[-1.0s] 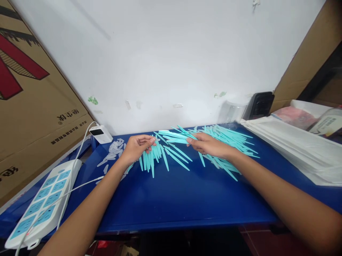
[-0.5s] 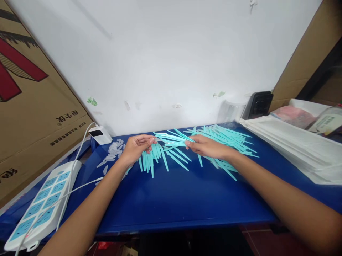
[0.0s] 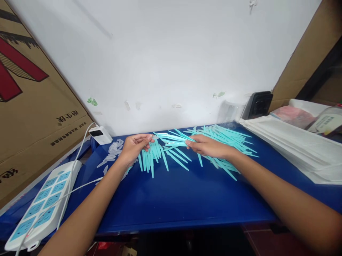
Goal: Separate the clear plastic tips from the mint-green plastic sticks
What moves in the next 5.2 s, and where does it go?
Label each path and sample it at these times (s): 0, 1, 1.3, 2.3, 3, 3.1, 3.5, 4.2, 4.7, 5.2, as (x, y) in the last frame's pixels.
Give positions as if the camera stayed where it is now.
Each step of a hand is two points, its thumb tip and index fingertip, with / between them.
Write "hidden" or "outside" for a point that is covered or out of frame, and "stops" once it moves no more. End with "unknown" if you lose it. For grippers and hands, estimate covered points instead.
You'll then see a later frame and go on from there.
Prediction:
bunch of mint-green plastic sticks: (177, 139) (176, 143) (176, 144) (182, 138) (181, 141) (181, 140) (179, 142) (177, 145) (176, 147) (175, 150)
clear plastic tip: (153, 137) (159, 141) (161, 144) hidden hidden hidden hidden hidden hidden hidden
clear plastic tip: hidden hidden hidden hidden (133, 160) (133, 159) (139, 142) (152, 137) (152, 137) (157, 142)
left hand: (152, 137)/(153, 137) (157, 145)/(157, 141) (158, 146)/(158, 143) (131, 146)/(126, 147) (136, 162)/(133, 163) (136, 162)/(132, 162) (139, 144)/(138, 144) (149, 141)/(149, 136) (150, 140)/(149, 135) (155, 145)/(154, 141)
right hand: (186, 141)/(189, 150) (185, 144)/(189, 153) (183, 147)/(188, 155) (187, 139)/(191, 149) (187, 142)/(191, 151) (187, 142)/(191, 151) (186, 143)/(190, 152) (184, 147)/(190, 155) (184, 150)/(191, 157) (182, 152)/(191, 160)

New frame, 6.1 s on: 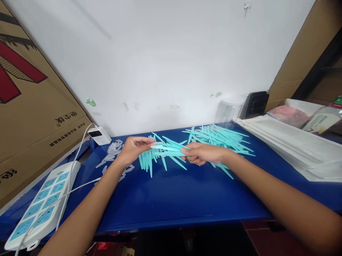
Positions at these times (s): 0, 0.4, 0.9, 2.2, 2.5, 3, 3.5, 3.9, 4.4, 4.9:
bunch of mint-green plastic sticks: (172, 149) (175, 145) (177, 139) (177, 140) (177, 141) (177, 141) (176, 144) (175, 143) (176, 142) (177, 139)
clear plastic tip: hidden hidden hidden (153, 142) (156, 143) (154, 142) (162, 146) (163, 147) hidden hidden
left hand: (155, 146)/(154, 142) (148, 140)/(148, 140) (130, 167)/(130, 162) (153, 142)/(152, 140) (154, 142)/(153, 140) (153, 141)/(153, 139) (161, 147)/(160, 147) (162, 147)/(161, 148) (148, 142)/(145, 145) (132, 172)/(130, 169)
right hand: (180, 151)/(186, 160) (181, 148)/(186, 156) (181, 140)/(185, 150) (181, 141)/(187, 152) (181, 141)/(187, 152) (181, 142)/(187, 152) (179, 144)/(188, 154) (178, 144)/(188, 153) (180, 142)/(187, 152) (180, 141)/(187, 151)

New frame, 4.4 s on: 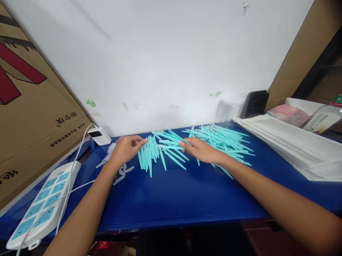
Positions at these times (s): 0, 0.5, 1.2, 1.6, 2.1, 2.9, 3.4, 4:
bunch of mint-green plastic sticks: (175, 142) (176, 139) (175, 143) (175, 143) (172, 147) stops
clear plastic tip: hidden (132, 168) (157, 143) (157, 144) (160, 150) hidden hidden hidden
left hand: (148, 142)/(144, 145) (132, 172)/(130, 169) (155, 146)/(159, 146) (154, 146)/(158, 146) (160, 150)/(159, 153) (164, 152)/(165, 154) (158, 142)/(158, 145) (158, 142)/(157, 147)
right hand: (179, 142)/(187, 152) (180, 141)/(186, 151) (178, 144)/(186, 153) (179, 144)/(186, 153) (177, 147)/(185, 158) (176, 151)/(182, 161) (177, 148)/(184, 158) (177, 149)/(183, 158)

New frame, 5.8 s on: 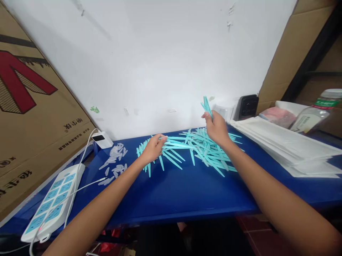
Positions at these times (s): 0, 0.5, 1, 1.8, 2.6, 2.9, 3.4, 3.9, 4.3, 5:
bunch of mint-green plastic sticks: (208, 110) (199, 116) (190, 125) (180, 140) (176, 143) (177, 142) (177, 142) (176, 144) (175, 145) (176, 143)
small bundle of capped mint-green sticks: (177, 144) (203, 141) hidden hidden hidden hidden hidden hidden hidden hidden
clear plastic tip: hidden hidden hidden (125, 168) (136, 158) (150, 148) (157, 149) (162, 151) hidden hidden
left hand: (169, 137)/(166, 141) (202, 134)/(200, 137) (179, 136)/(178, 138) (129, 166)/(127, 163) (138, 161)/(134, 160) (149, 149)/(151, 150) (154, 147)/(157, 149) (160, 148)/(162, 151) (155, 148)/(156, 146) (127, 169)/(123, 168)
right hand: (206, 113)/(202, 118) (199, 120)/(199, 124) (190, 126)/(188, 131) (181, 142)/(186, 146) (174, 145)/(186, 150) (173, 148)/(185, 152) (173, 147)/(185, 151) (170, 149)/(181, 153) (171, 148)/(182, 152) (174, 145)/(186, 148)

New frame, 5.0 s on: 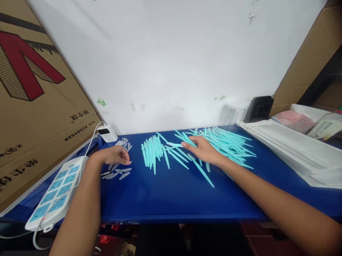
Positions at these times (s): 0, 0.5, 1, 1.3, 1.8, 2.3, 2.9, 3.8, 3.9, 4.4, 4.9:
bunch of mint-green plastic sticks: (185, 141) (182, 145) (180, 148) (180, 149) (179, 151) (179, 152) (181, 147) (180, 149) (180, 150) (179, 154) (179, 154)
clear plastic tip: (130, 162) (153, 139) (166, 145) (169, 147) (171, 150) (174, 153) hidden hidden hidden hidden hidden
clear plastic tip: hidden hidden hidden hidden hidden hidden hidden (154, 140) (159, 140) (165, 146) (166, 146)
left hand: (131, 165)/(127, 164) (155, 141)/(155, 138) (165, 145)/(164, 145) (166, 147)/(167, 144) (171, 151)/(170, 149) (175, 154)/(172, 155) (144, 154)/(141, 153) (156, 144)/(155, 139) (159, 143)/(158, 139) (165, 146)/(161, 145) (165, 146)/(163, 144)
right hand: (182, 143)/(195, 147) (181, 145)/(182, 150) (179, 149)/(185, 153) (179, 152)/(185, 155) (178, 155)/(183, 155) (178, 158)/(181, 154) (181, 151)/(183, 149) (180, 151)/(186, 153) (180, 152)/(186, 154) (179, 156)/(184, 158) (179, 156)/(183, 158)

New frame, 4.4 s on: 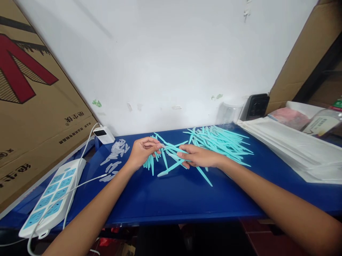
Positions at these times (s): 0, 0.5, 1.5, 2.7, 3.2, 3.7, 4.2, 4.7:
bunch of mint-green plastic sticks: (176, 154) (177, 154) (176, 156) (180, 146) (180, 146) (179, 151) (178, 153) (178, 158)
clear plastic tip: hidden hidden hidden hidden (125, 174) (136, 163) (139, 159) (157, 143)
left hand: (162, 146)/(159, 145) (163, 146)/(161, 145) (168, 149)/(163, 155) (128, 177)/(126, 172) (127, 174)/(123, 169) (139, 164)/(136, 161) (141, 163)/(136, 163) (155, 143)/(154, 141)
right hand: (176, 156)/(182, 158) (177, 156)/(181, 158) (174, 159)/(179, 159) (179, 146)/(187, 148) (179, 147)/(187, 149) (178, 150)/(185, 153) (178, 152)/(185, 155) (177, 159)/(184, 162)

